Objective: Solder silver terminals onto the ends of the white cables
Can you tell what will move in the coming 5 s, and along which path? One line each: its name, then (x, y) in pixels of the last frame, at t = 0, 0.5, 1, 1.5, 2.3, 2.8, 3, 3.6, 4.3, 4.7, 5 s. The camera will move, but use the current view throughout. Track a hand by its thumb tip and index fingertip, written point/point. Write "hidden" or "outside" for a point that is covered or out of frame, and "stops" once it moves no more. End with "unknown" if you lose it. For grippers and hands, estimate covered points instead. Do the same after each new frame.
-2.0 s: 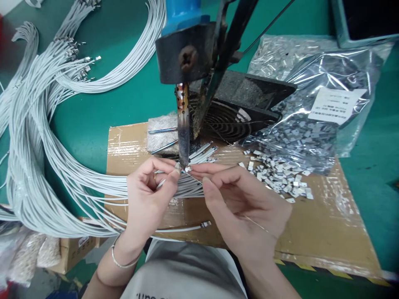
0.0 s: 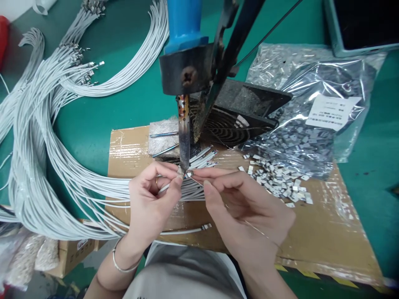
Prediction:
white cable: (163, 189) (163, 189) (163, 189) (162, 188) (162, 188) (163, 188) (163, 188) (167, 216) (186, 249) (186, 252) (184, 252)
small silver terminal: (189, 174) (189, 174) (188, 174) (188, 174) (188, 174) (189, 174) (189, 175) (194, 201) (197, 237) (196, 240) (196, 240)
thin solder wire: (248, 223) (247, 223) (246, 223) (246, 222) (245, 222) (245, 222) (245, 223) (240, 237) (246, 273) (244, 276) (245, 278)
left hand: (184, 177)/(180, 183) (184, 176)/(180, 183) (183, 174)/(180, 183) (182, 175)/(180, 183) (181, 175)/(180, 183) (182, 176)/(180, 183) (182, 176)/(180, 184) (185, 202)/(183, 209) (186, 252)/(187, 251) (184, 255)/(185, 255) (181, 254)/(184, 252)
right hand: (203, 184)/(207, 197) (200, 185)/(205, 196) (200, 184)/(204, 197) (198, 185)/(203, 196) (199, 183)/(202, 194) (200, 184)/(204, 195) (200, 184)/(203, 196) (200, 193)/(202, 214) (202, 225)/(205, 250) (201, 228)/(205, 254) (201, 230)/(205, 256)

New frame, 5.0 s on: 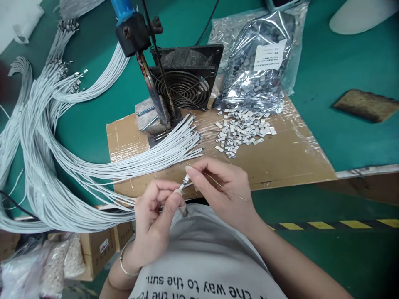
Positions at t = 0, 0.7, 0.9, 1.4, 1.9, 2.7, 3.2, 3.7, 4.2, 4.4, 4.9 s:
white cable: (180, 189) (180, 190) (181, 189) (180, 188) (168, 188) (188, 189) (187, 202) (183, 207) (171, 183) (175, 181) (176, 179)
small silver terminal: hidden hidden hidden hidden hidden (229, 153) (229, 157) (237, 150) (219, 158) (210, 163) (185, 177)
thin solder wire: (223, 187) (223, 188) (223, 187) (223, 187) (287, 157) (294, 179) (293, 179) (303, 181) (284, 171) (260, 174) (229, 183)
left hand: (177, 190)/(180, 191) (176, 190)/(180, 191) (179, 190)/(181, 191) (178, 189)/(180, 190) (170, 185)/(174, 182) (196, 195)/(198, 189) (184, 197)/(189, 198) (198, 212)/(199, 211) (182, 177)/(184, 184) (181, 175)/(184, 184) (181, 174)/(182, 186)
right hand: (188, 168)/(194, 185) (189, 169)/(194, 186) (189, 169)/(193, 185) (189, 169)/(191, 184) (319, 125)/(261, 155) (234, 153)/(230, 155) (231, 157)/(231, 156) (240, 154)/(238, 153) (222, 159)/(227, 158) (211, 163)/(213, 166) (189, 178)/(184, 179)

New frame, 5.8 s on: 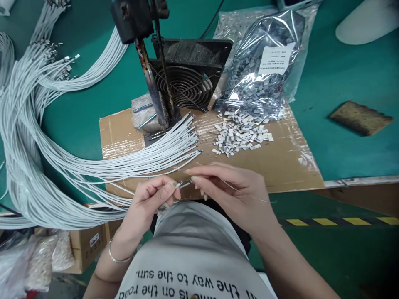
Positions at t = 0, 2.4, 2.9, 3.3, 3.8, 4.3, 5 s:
white cable: (175, 187) (174, 208) (170, 210) stops
thin solder wire: (237, 189) hidden (268, 257) (254, 252) hidden hidden (245, 244)
red-handled scissors: hidden (381, 178) (213, 225) (209, 222) (208, 221) stops
left hand: (174, 180)/(178, 198) (183, 205)/(181, 212) (181, 204)/(188, 212) (182, 206)/(186, 214) (183, 206)/(187, 214) (185, 206)/(189, 212) (185, 209)/(185, 215)
right hand: (194, 178)/(187, 179) (313, 165)/(320, 176) (198, 212)/(224, 229) (198, 212)/(222, 231) (200, 212)/(225, 233) (196, 207)/(222, 228) (200, 215)/(217, 226)

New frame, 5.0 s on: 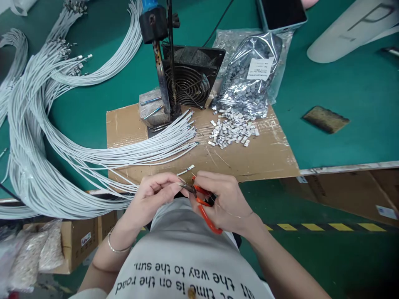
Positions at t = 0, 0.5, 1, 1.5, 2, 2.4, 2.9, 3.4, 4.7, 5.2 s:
white cable: (171, 185) (171, 183) (170, 176) (170, 177) (166, 186) (166, 187) (167, 187) (167, 176) (162, 173) (166, 179)
thin solder wire: (234, 214) (235, 218) (234, 209) (226, 199) (233, 213) (232, 213) (235, 215) (228, 213) hidden (236, 199)
red-handled scissors: (201, 198) (199, 195) (205, 192) (207, 180) (200, 193) (200, 192) (202, 193) (195, 191) (302, 189) (215, 184)
left hand: (184, 182)/(183, 192) (185, 180)/(186, 193) (179, 173)/(183, 186) (176, 173)/(175, 184) (181, 179)/(183, 180) (182, 182)/(184, 182) (181, 181)/(186, 183) (179, 175)/(177, 183) (170, 171)/(170, 177) (178, 176)/(176, 183)
right hand: (196, 196)/(211, 201) (195, 191)/(215, 200) (192, 183)/(211, 195) (183, 176)/(181, 180) (190, 187)/(210, 198) (193, 189)/(209, 200) (200, 191)/(216, 199) (194, 187)/(210, 197) (241, 172)/(240, 173) (192, 177)/(188, 177)

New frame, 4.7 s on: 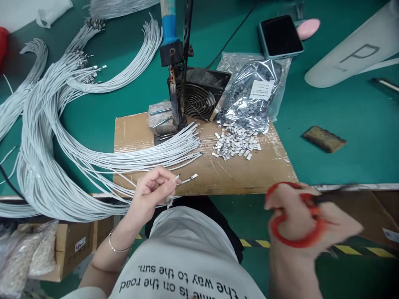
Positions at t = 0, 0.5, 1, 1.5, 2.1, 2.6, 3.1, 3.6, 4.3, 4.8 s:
white cable: (170, 180) (174, 186) (170, 194) (171, 195) (173, 188) (176, 187) (176, 177) (176, 180) (176, 187) (173, 189)
thin solder wire: hidden (241, 211) (242, 215) (246, 213) (252, 207) (250, 203) (246, 202) (240, 213) (245, 218) (244, 218)
red-handled scissors: (307, 206) (221, 195) (218, 194) (223, 189) (211, 190) (222, 183) (228, 179) (209, 195) (211, 199) (276, 186)
left hand: (178, 179)/(177, 184) (186, 184)/(183, 191) (192, 187)/(185, 195) (193, 191)/(187, 195) (189, 187)/(183, 196) (188, 182)/(187, 193) (186, 172)/(189, 182) (184, 176)/(189, 188) (186, 182)/(189, 192) (182, 185)/(186, 197)
right hand: (246, 184)/(245, 185) (198, 186)/(194, 186) (194, 187)/(187, 185) (194, 187)/(192, 192) (193, 188)/(204, 201) (195, 180)/(194, 189) (202, 173)/(201, 182) (203, 190)/(222, 206) (206, 193)/(223, 207) (232, 172)/(241, 202)

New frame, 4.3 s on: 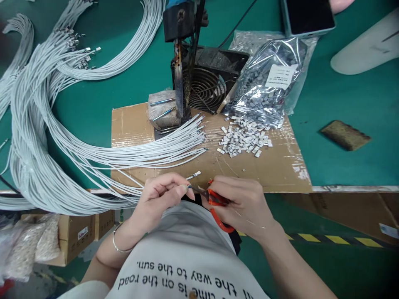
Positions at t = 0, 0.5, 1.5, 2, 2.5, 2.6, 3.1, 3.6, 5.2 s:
white cable: (177, 188) (173, 190) (173, 188) (175, 188) (170, 184) (172, 184) (173, 187) (162, 187) (174, 202)
thin solder wire: (251, 221) (250, 222) (248, 223) (245, 227) (244, 228) (244, 228) (243, 229) hidden hidden
red-handled scissors: (213, 199) (289, 190) (211, 200) (209, 200) (230, 205) (213, 200) (205, 204) (327, 201) hidden
left hand: (189, 184)/(191, 193) (183, 186)/(187, 197) (184, 185)/(188, 197) (186, 186)/(187, 196) (181, 180)/(184, 193) (181, 181)/(186, 193) (184, 184)/(187, 194) (175, 182)/(182, 192) (192, 202)/(196, 219)
right hand: (209, 193)/(227, 208) (238, 172)/(247, 204) (205, 190)/(217, 207) (202, 188)/(217, 209) (211, 183)/(231, 207) (205, 189)/(224, 208) (202, 197)/(222, 213) (244, 176)/(257, 210) unknown

